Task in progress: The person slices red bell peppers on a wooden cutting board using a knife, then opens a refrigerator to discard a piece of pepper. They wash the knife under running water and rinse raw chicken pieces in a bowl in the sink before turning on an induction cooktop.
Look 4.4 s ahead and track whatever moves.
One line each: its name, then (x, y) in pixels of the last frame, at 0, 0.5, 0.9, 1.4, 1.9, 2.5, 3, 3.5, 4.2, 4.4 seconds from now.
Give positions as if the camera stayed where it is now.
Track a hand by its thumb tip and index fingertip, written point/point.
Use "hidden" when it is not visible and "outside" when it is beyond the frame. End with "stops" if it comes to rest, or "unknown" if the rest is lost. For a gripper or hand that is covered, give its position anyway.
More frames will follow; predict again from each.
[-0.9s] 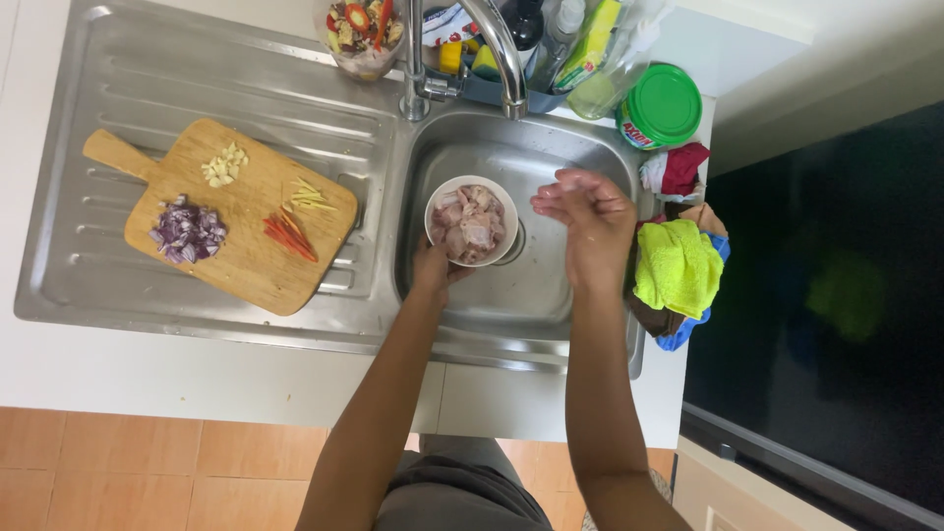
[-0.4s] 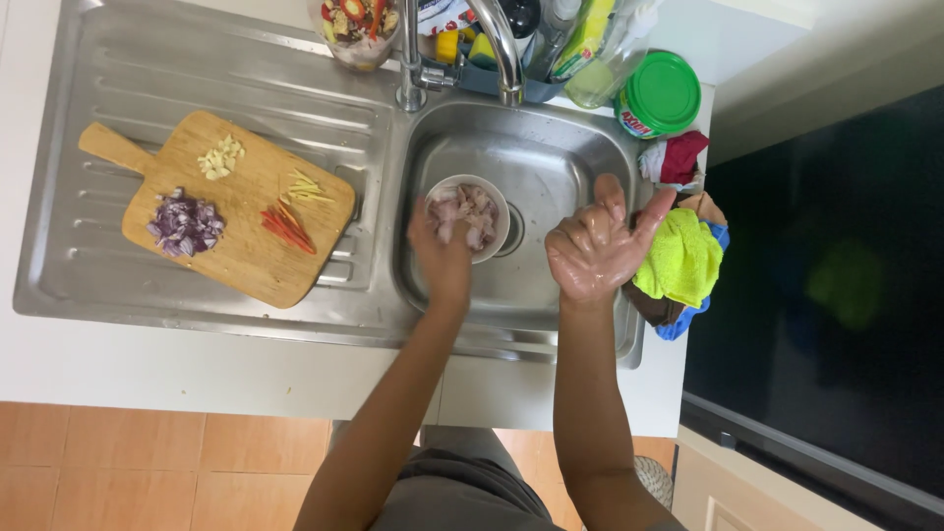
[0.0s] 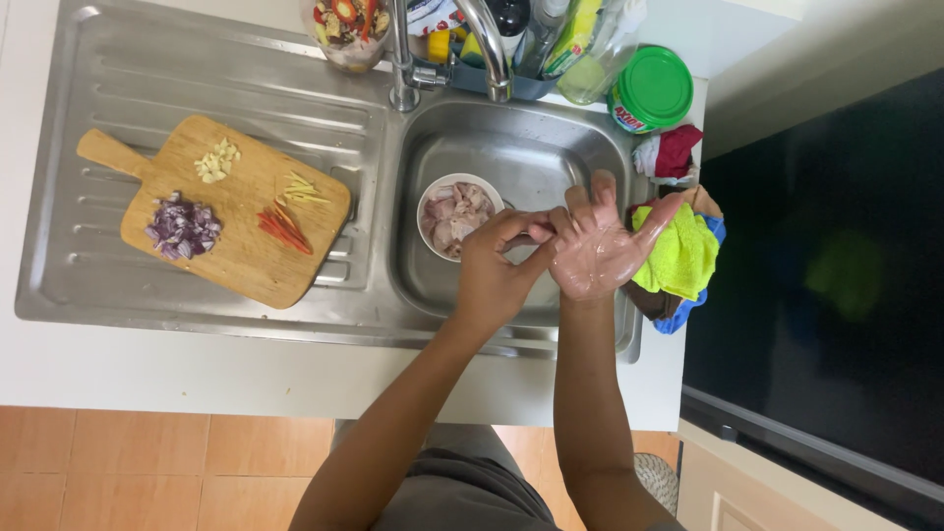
white bowl of raw chicken: (460, 217) (460, 217) (460, 217) (460, 217) (460, 217) (459, 177) (460, 180) (452, 189) (459, 177) (459, 177)
left hand: (554, 245)/(553, 222) (534, 242)/(533, 239) (569, 265)/(571, 255) (529, 263)/(521, 269) (486, 279)/(479, 283) (479, 258)/(463, 228) (475, 251)/(455, 216) (444, 245)/(427, 212) (455, 262)/(451, 264) (454, 272)/(449, 273)
right hand: (683, 198)/(607, 199) (693, 218)/(591, 217) (719, 229)/(622, 219) (555, 221)/(548, 222) (507, 177)/(508, 169) (443, 49)/(447, 50) (475, 94)/(477, 83) (443, 35)/(439, 29) (453, 46)/(442, 19) (451, 46)/(440, 21)

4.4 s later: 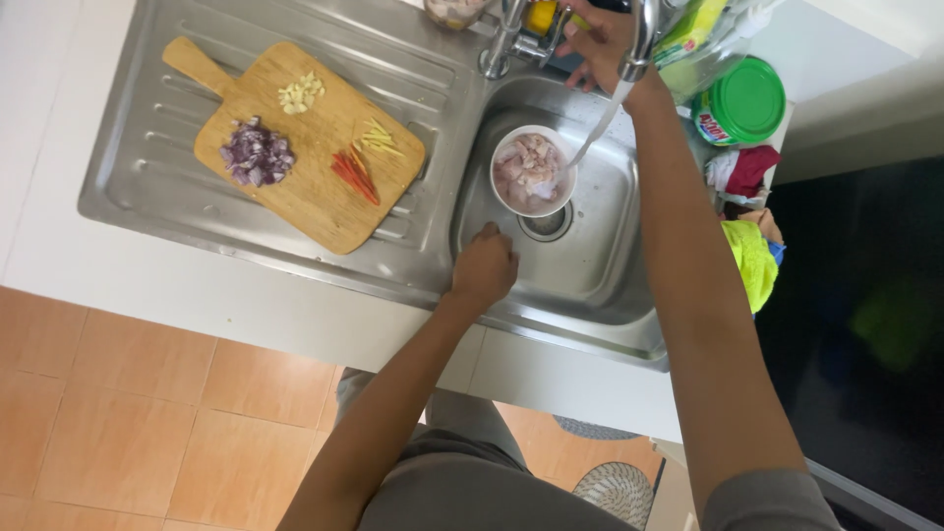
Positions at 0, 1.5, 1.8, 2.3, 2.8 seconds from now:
left hand: (515, 256)/(508, 257) (41, 357)/(10, 318) outside outside outside
right hand: (570, 29)/(562, 2) (371, 247)/(419, 178) (42, 202)/(70, 179) outside (12, 156)/(33, 163)

